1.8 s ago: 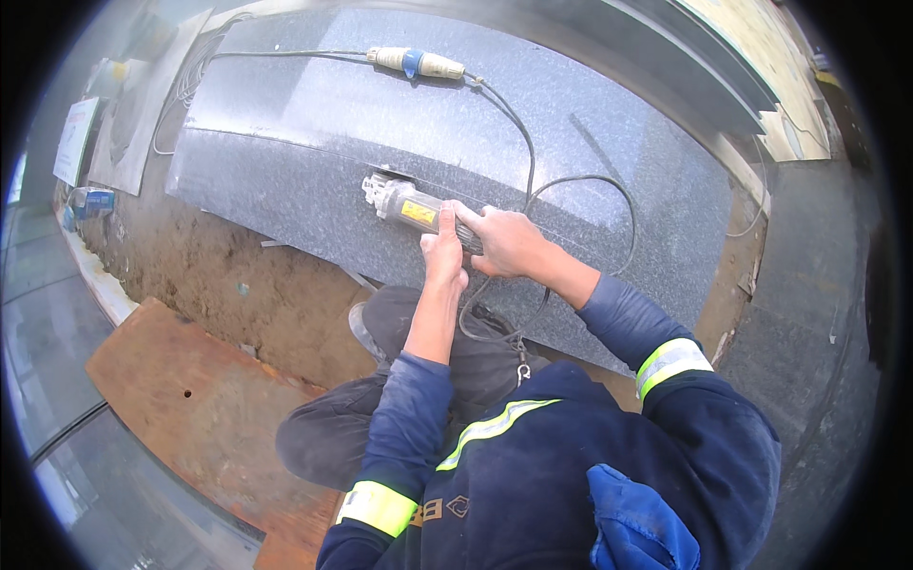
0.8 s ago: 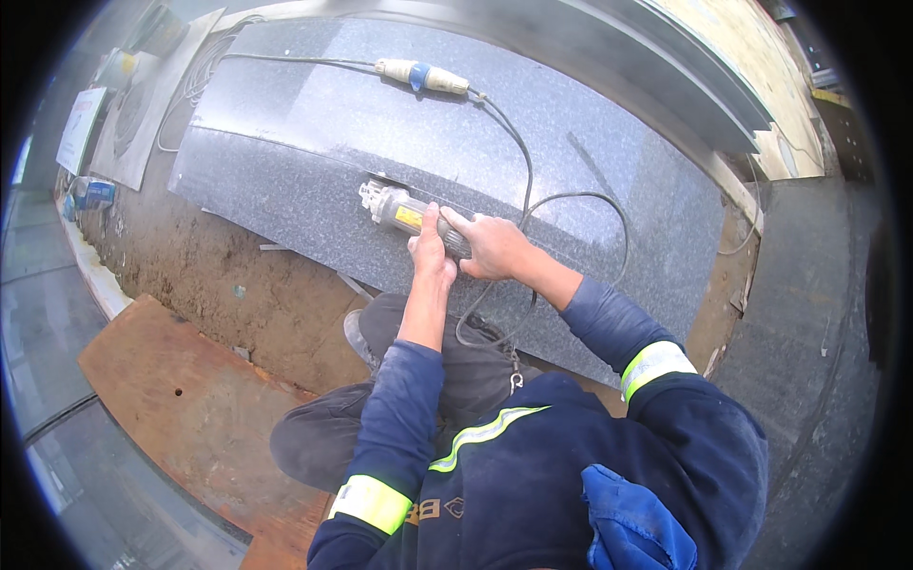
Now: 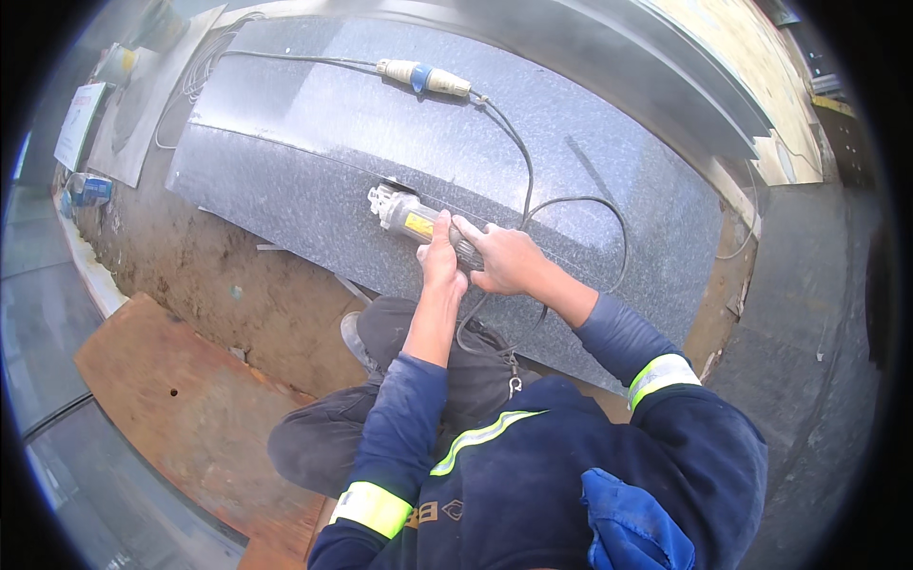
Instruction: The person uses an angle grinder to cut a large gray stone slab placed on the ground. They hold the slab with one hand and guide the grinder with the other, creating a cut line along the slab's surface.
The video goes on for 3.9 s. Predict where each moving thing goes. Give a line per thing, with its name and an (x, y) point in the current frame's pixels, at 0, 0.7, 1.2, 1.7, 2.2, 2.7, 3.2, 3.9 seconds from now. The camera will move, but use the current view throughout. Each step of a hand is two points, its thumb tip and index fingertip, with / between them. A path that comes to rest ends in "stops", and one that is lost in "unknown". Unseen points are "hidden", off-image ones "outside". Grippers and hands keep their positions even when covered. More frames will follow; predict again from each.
right hand: (477, 272)/(458, 215) (482, 270)/(465, 213) (469, 259)/(451, 204) (472, 262)/(456, 205) (491, 274)/(473, 215) (495, 277)/(478, 219) (474, 264)/(457, 206) (484, 268)/(466, 211)

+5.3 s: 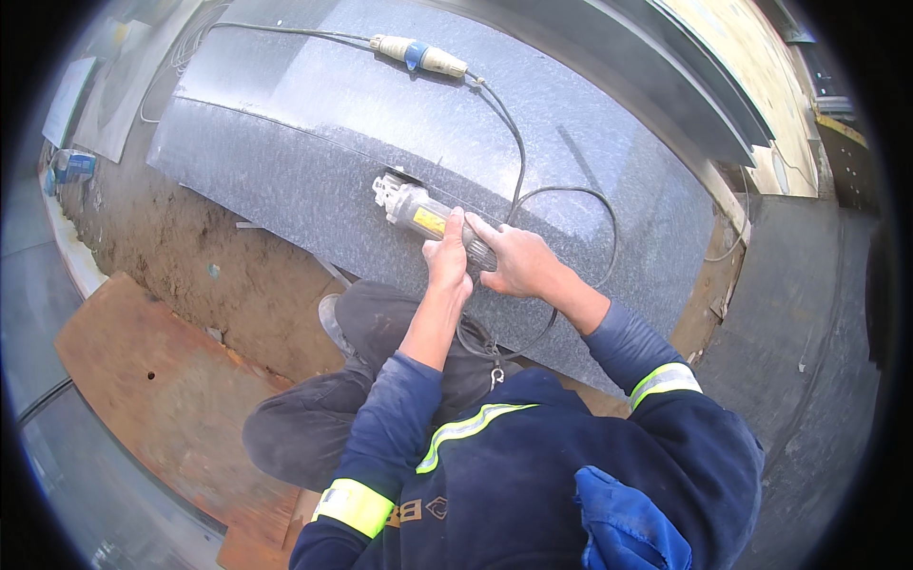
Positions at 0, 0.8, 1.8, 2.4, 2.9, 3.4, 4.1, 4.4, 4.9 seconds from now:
gray angle grinder: (432, 219) (445, 224) (426, 212) (428, 215) (440, 220) (453, 230) (451, 230) (439, 221) (440, 220)
left hand: (454, 209)/(458, 214) (467, 215)/(470, 218) (448, 202)/(452, 208) (452, 204)/(455, 210) (461, 210)/(464, 215) (476, 221)/(477, 224) (473, 220)/(476, 224) (462, 213)/(466, 219) (463, 211)/(467, 220)
right hand: (488, 274)/(473, 214) (500, 280)/(485, 219) (480, 266)/(465, 207) (483, 267)/(469, 207) (493, 276)/(479, 216) (508, 285)/(492, 225) (506, 285)/(490, 225) (495, 278)/(480, 217) (496, 277)/(481, 217)

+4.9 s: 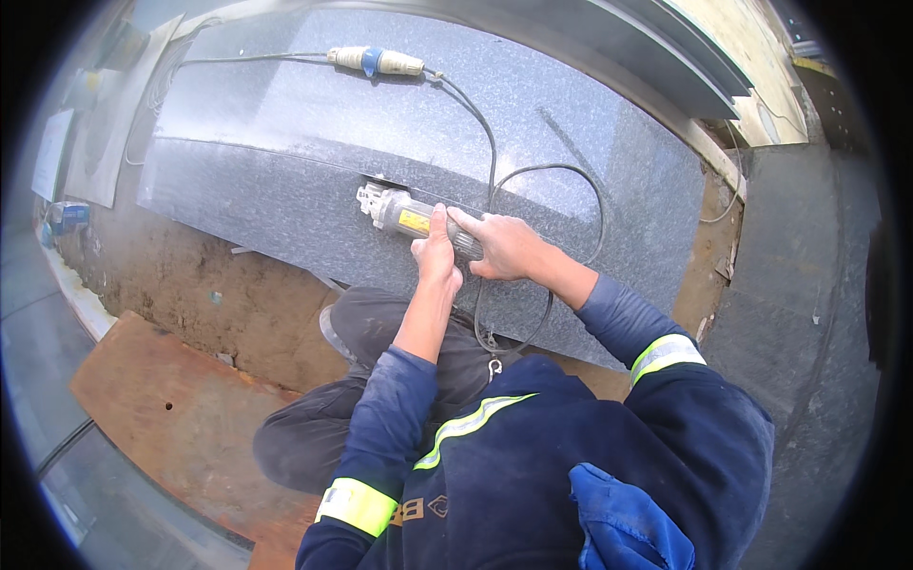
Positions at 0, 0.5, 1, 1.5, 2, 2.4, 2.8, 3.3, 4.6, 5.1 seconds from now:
gray angle grinder: (417, 218) (433, 227) (449, 234) (432, 225) (429, 222) (454, 232) (433, 217) (451, 232) stops
left hand: (437, 206)/(445, 214) (452, 213)/(458, 220) (470, 222)/(473, 225) (454, 213)/(459, 219) (450, 209)/(455, 217) (478, 221)/(477, 227) (457, 207)/(456, 217) (473, 220)/(472, 228) (474, 222)/(477, 229) (479, 223)/(479, 229)
right hand: (479, 266)/(456, 209) (494, 276)/(470, 216) (510, 282)/(486, 223) (494, 274)/(471, 216) (491, 269)/(468, 212) (514, 279)/(490, 219) (488, 261)/(471, 204) (494, 271)/(492, 223) (502, 276)/(504, 239) (502, 276)/(505, 240)

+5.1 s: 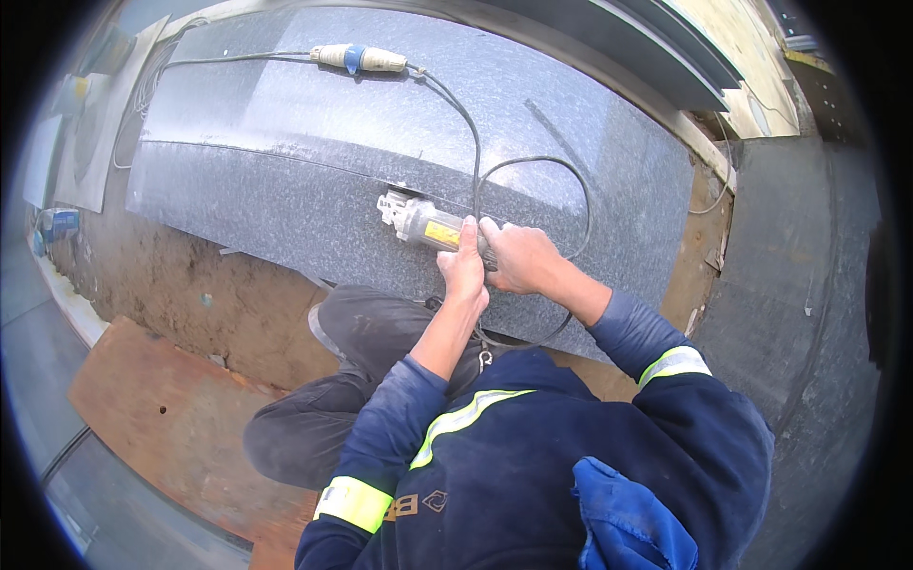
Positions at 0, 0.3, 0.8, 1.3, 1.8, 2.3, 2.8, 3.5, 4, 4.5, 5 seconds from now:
gray angle grinder: (444, 229) (427, 219) (443, 231) (447, 231) (439, 227) (432, 221) (435, 222) (438, 224) (448, 228) (459, 234) (462, 234)
left hand: (465, 217)/(466, 222) (448, 206)/(454, 217) (466, 218)/(467, 223) (470, 218)/(471, 224) (462, 214)/(466, 221) (456, 210)/(459, 219) (460, 210)/(462, 219) (462, 211)/(466, 220) (471, 216)/(473, 223) (486, 224)/(483, 229) (486, 223)/(485, 231)
right hand: (490, 270)/(492, 233) (477, 259)/(476, 225) (493, 268)/(493, 234) (493, 270)/(494, 233) (489, 268)/(488, 231) (480, 262)/(479, 224) (482, 262)/(483, 226) (486, 265)/(486, 227) (498, 267)/(497, 235) (510, 274)/(510, 241) (507, 274)/(511, 238)

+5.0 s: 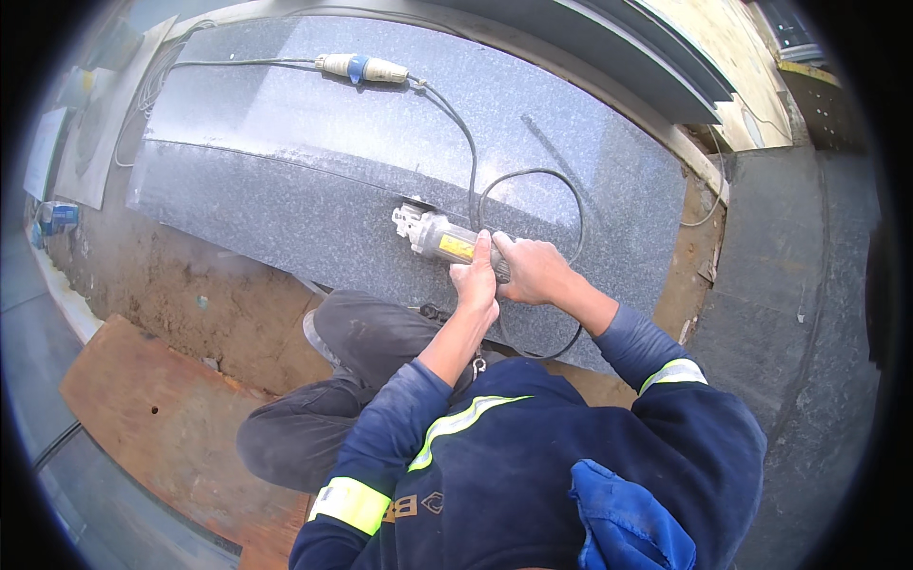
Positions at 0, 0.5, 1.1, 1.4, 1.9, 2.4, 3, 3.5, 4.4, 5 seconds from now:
gray angle grinder: (458, 244) (441, 235) (446, 242) (463, 248) (455, 244) (444, 236) (447, 237) (449, 237) (461, 245) (284, 259)
left hand: (482, 233)/(480, 241) (465, 223)/(466, 231) (470, 229)/(473, 238) (490, 235)/(488, 242) (480, 232)/(480, 240) (470, 224)/(471, 235) (474, 227)/(473, 235) (476, 227)/(477, 236) (488, 234)/(481, 239) (276, 238)/(296, 235)
right hand: (501, 283)/(505, 248) (488, 274)/(489, 242) (494, 277)/(493, 245) (510, 285)/(511, 250) (500, 283)/(501, 247) (492, 275)/(492, 243) (496, 276)/(495, 244) (498, 278)/(498, 246) (508, 283)/(507, 249) (406, 271)/(395, 225)

